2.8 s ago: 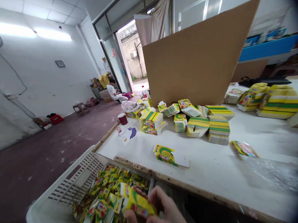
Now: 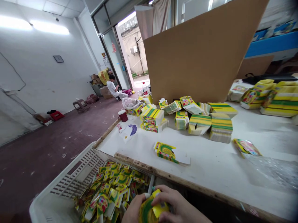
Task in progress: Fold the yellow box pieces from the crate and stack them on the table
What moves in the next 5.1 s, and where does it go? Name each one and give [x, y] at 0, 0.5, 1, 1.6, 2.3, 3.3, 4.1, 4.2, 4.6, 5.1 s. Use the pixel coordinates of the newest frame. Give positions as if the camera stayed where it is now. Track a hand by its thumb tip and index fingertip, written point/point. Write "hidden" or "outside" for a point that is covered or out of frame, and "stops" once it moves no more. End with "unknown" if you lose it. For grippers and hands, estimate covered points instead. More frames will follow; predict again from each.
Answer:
yellow and green carton: [169, 153] [169, 153] [169, 153] [166, 150] [142, 203] [164, 208] [157, 213] [158, 211] [134, 190] hidden
yellow and green carton: hidden hidden hidden hidden [168, 152] [168, 152] [168, 152] [168, 152] [168, 152] [161, 156]
right hand: [160, 221]/[151, 206] outside/[157, 216] [163, 217]/[155, 189] [174, 156]/[174, 153] [147, 221]/[154, 204] [157, 206]/[149, 192] [166, 222]/[157, 218] [167, 220]/[158, 216] [166, 175]/[164, 160] [174, 168]/[173, 166]

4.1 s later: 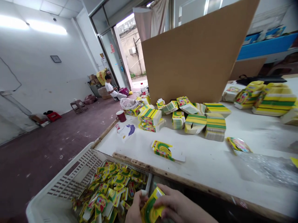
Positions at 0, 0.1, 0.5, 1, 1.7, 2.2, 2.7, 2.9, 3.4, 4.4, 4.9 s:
yellow and green carton: [153, 206] [155, 205] [133, 187] hidden hidden hidden hidden hidden hidden hidden hidden
yellow and green carton: [165, 151] [165, 151] [165, 151] [158, 155] [140, 197] [145, 205] [146, 198] [147, 198] [147, 200] [153, 201] [167, 207]
right hand: [162, 216]/[153, 212] [164, 214]/[155, 211] [163, 172]/[162, 158] [171, 165]/[170, 164] [153, 207]/[157, 208] [151, 216]/[161, 214] [154, 218]/[160, 206] [156, 210]/[164, 204] [154, 213]/[162, 202] [156, 209]/[155, 210] [160, 203]/[151, 191]

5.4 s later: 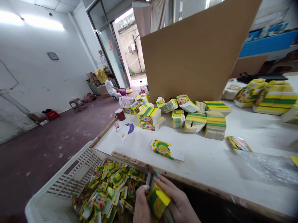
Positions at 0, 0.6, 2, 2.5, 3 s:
yellow and green carton: [158, 201] [153, 205] hidden hidden hidden
yellow and green carton: [164, 149] [164, 149] [135, 198] [140, 208] [136, 198]
left hand: [158, 207]/[149, 188] [155, 221]/[151, 197] [126, 193]/[133, 177] unknown
right hand: [157, 194]/[149, 180] [163, 208]/[156, 205] [148, 218]/[156, 211] [143, 218]/[155, 211] outside/[147, 202]

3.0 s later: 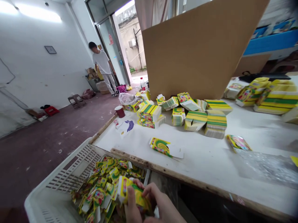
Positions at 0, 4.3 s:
yellow and green carton: [135, 195] [154, 200]
left hand: [130, 186]/[135, 177] [155, 217]/[147, 188]

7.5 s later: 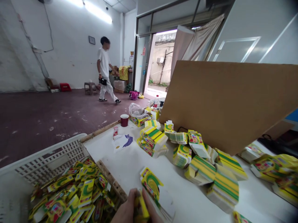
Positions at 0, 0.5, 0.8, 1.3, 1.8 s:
left hand: [142, 215]/[143, 194] [137, 204]/[137, 200] outside/[143, 195] outside/[140, 199] outside/[134, 198]
right hand: [143, 210]/[140, 192] [142, 222]/outside unknown

